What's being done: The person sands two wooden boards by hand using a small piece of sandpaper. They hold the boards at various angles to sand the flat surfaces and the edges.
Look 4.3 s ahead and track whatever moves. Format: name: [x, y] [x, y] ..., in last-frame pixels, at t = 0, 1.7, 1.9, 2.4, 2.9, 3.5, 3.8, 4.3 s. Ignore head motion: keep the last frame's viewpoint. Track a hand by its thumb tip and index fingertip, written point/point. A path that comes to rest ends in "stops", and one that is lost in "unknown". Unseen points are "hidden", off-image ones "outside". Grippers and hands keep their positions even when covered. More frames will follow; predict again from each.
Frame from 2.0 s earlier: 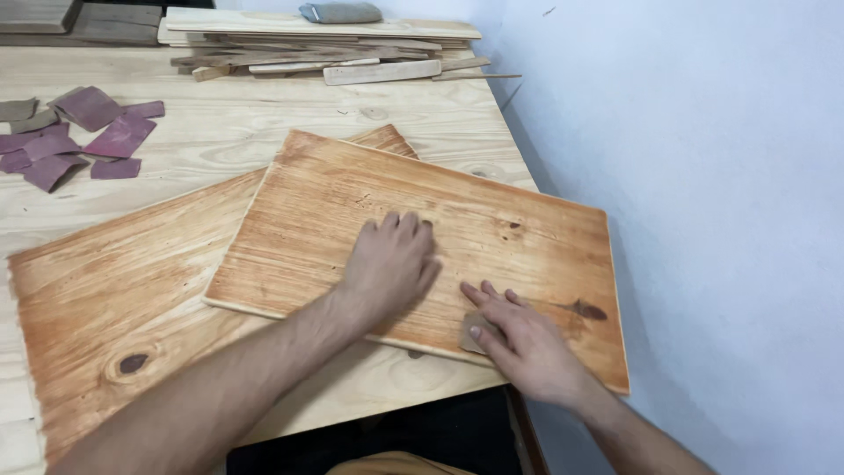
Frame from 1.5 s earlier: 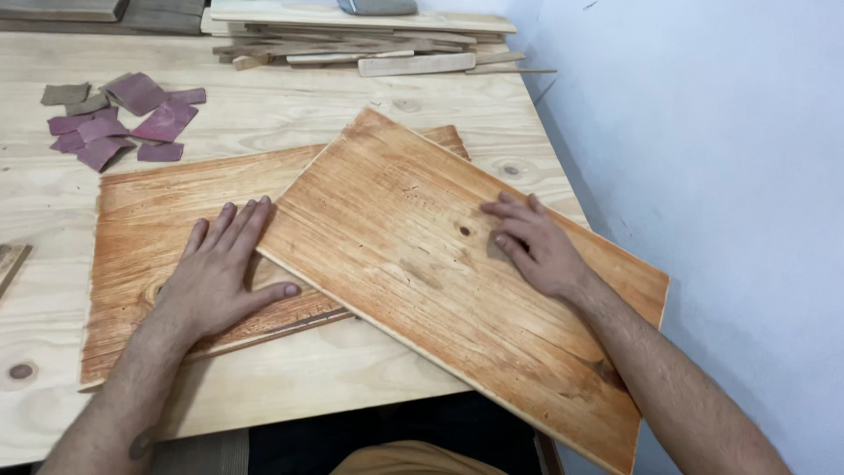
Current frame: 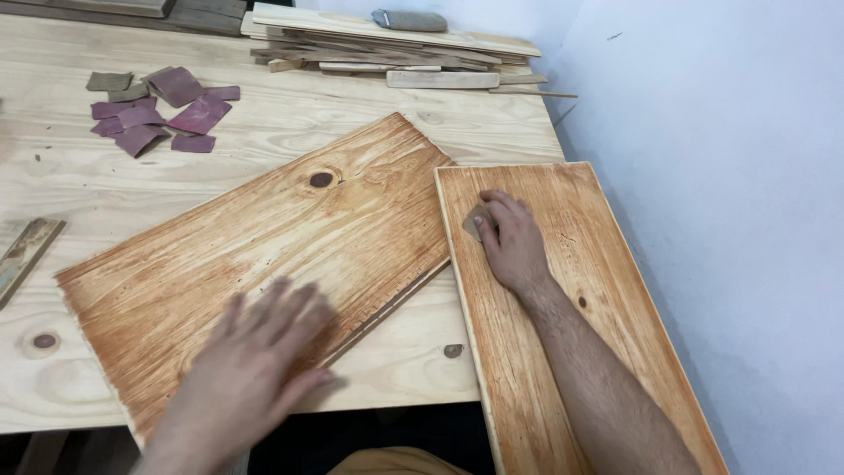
stained wooden board with small knots: [570, 327] [590, 363] stops
stained wooden board with two large dark knots: [280, 257] [314, 283] [341, 268] [350, 221] [339, 218] stops
small purple sandpaper piece with brown backing: [479, 222] [503, 205] [487, 197] [461, 222] [397, 293] [348, 375] [332, 378] [420, 271]
left hand: [341, 377]/[332, 300] [311, 461]/[347, 468] [232, 465]/[291, 413] [256, 234]/[220, 254] [352, 203]/[337, 172] [332, 367]/[359, 329] [351, 391]/[356, 337] [362, 294]/[358, 244]
right hand: [481, 218]/[479, 210] [510, 198]/[499, 199] [489, 195]/[487, 188] [461, 214]/[461, 206] [371, 328]/[374, 320] [338, 429]/[353, 430] [343, 421]/[343, 381] [431, 268]/[434, 254]

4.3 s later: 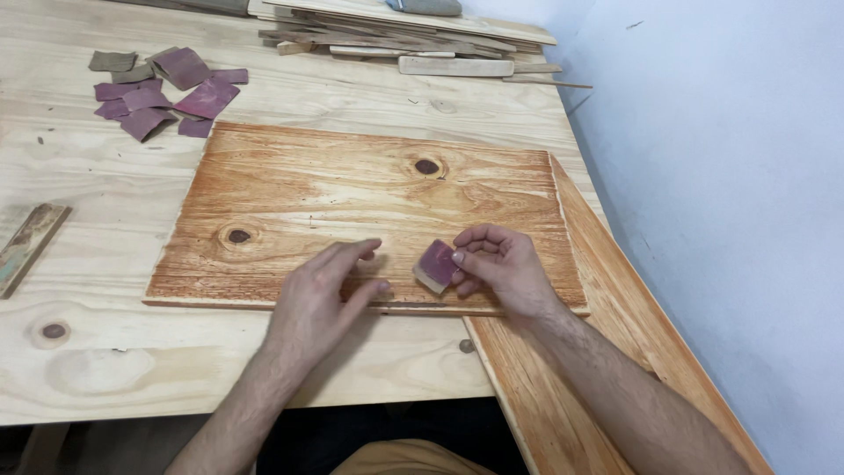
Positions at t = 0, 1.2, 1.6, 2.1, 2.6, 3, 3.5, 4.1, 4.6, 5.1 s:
stained wooden board with small knots: [613, 362] [613, 362] [613, 362] [613, 362] [613, 362] [613, 362] [613, 362] [613, 362] [615, 368] [624, 380]
stained wooden board with two large dark knots: [376, 212] [376, 212] [376, 212] [376, 212] [376, 212] [376, 212] [376, 212] [376, 212] [376, 212] [354, 243]
small purple sandpaper piece with brown backing: [438, 265] [432, 263] [435, 255] [435, 265] [475, 267] [528, 293] [563, 267] [496, 282] [507, 240] [480, 225]
left hand: [381, 288]/[377, 237] [435, 276]/[430, 255] [432, 253]/[425, 243] [400, 225]/[402, 202] [313, 206]/[305, 176] [308, 211]/[302, 177] [326, 223]/[310, 173] [337, 236]/[331, 197] [555, 458]/[599, 457] outside
right hand: [450, 263]/[452, 249] [444, 284]/[442, 283] [439, 279]/[440, 249] [442, 285]/[437, 274] [462, 308]/[470, 277] [498, 371]/[520, 293] [520, 334]/[544, 267] [466, 354]/[487, 275] [484, 287]/[494, 232] [467, 283]/[467, 219]

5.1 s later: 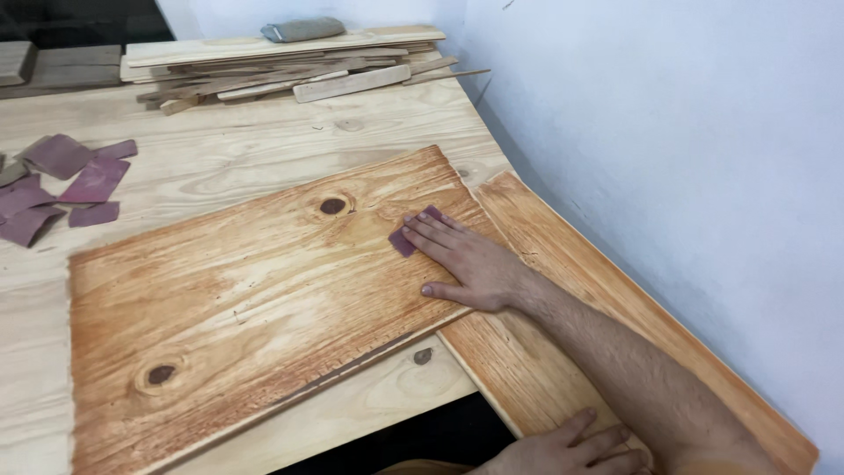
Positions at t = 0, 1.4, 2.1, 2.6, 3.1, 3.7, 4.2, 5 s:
small purple sandpaper piece with brown backing: [417, 231] [456, 230] [388, 315] [382, 314] [381, 321] [331, 306] [338, 307] [304, 334]
left hand: outside/[643, 465] [251, 251]/[220, 202] [259, 259]/[234, 207] [256, 257]/[233, 207] stops
right hand: [419, 291]/[404, 228] [428, 295]/[444, 231] [380, 405]/[375, 306] [381, 395]/[372, 306] [370, 407]/[368, 312] [334, 381]/[322, 298] [343, 406]/[327, 311] [310, 419]/[290, 328]

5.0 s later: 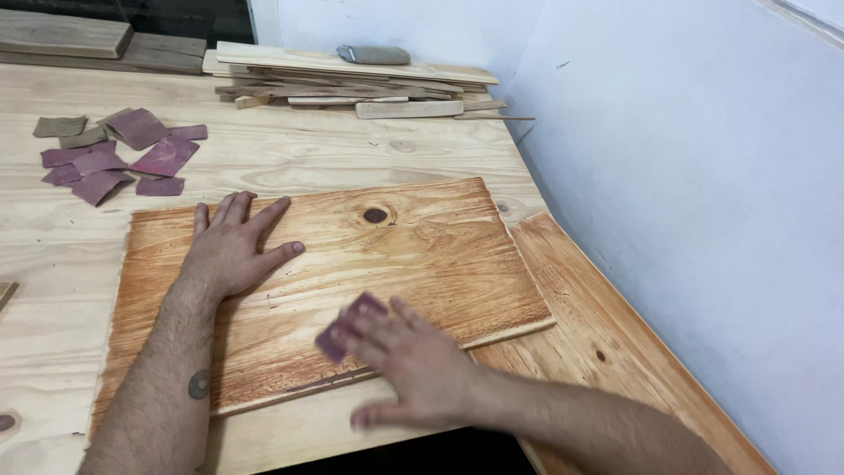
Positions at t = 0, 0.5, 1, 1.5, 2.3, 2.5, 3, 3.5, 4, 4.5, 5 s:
stained wooden board with two large dark knots: [320, 277] [320, 277] [320, 277] [320, 277] [320, 277] [334, 275] [367, 262] [367, 283] [355, 265] [350, 249] [349, 250]
small purple sandpaper piece with brown backing: [351, 327] [320, 323] [438, 313] [495, 349] [467, 265] [448, 272] [450, 258] [503, 234] [452, 238] [401, 353] [387, 358]
left hand: [300, 245]/[285, 201] [277, 229]/[283, 203] [275, 231]/[281, 201] [274, 231]/[279, 202] [307, 232]/[288, 198] [316, 228]/[292, 197] [343, 217]/[311, 194] [316, 258]/[301, 220] [338, 255]/[319, 212] [332, 241]/[308, 206] [333, 244]/[308, 202]
right hand: [350, 409]/[334, 320] [325, 425]/[308, 324] [421, 407]/[425, 312] [460, 444]/[483, 342] [440, 348]/[457, 268] [435, 350]/[442, 273] [428, 342]/[436, 265] [469, 296]/[482, 235] [451, 289]/[443, 236] [428, 454]/[396, 350] [408, 465]/[381, 354]

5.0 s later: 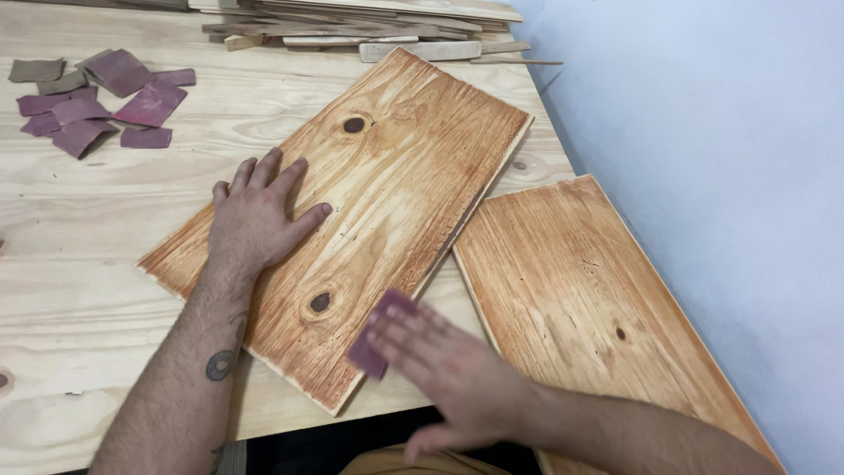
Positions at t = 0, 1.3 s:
small purple sandpaper piece with brown backing: [382, 332] [498, 135]
right hand: [402, 443]/[377, 327] [474, 164]/[488, 134]

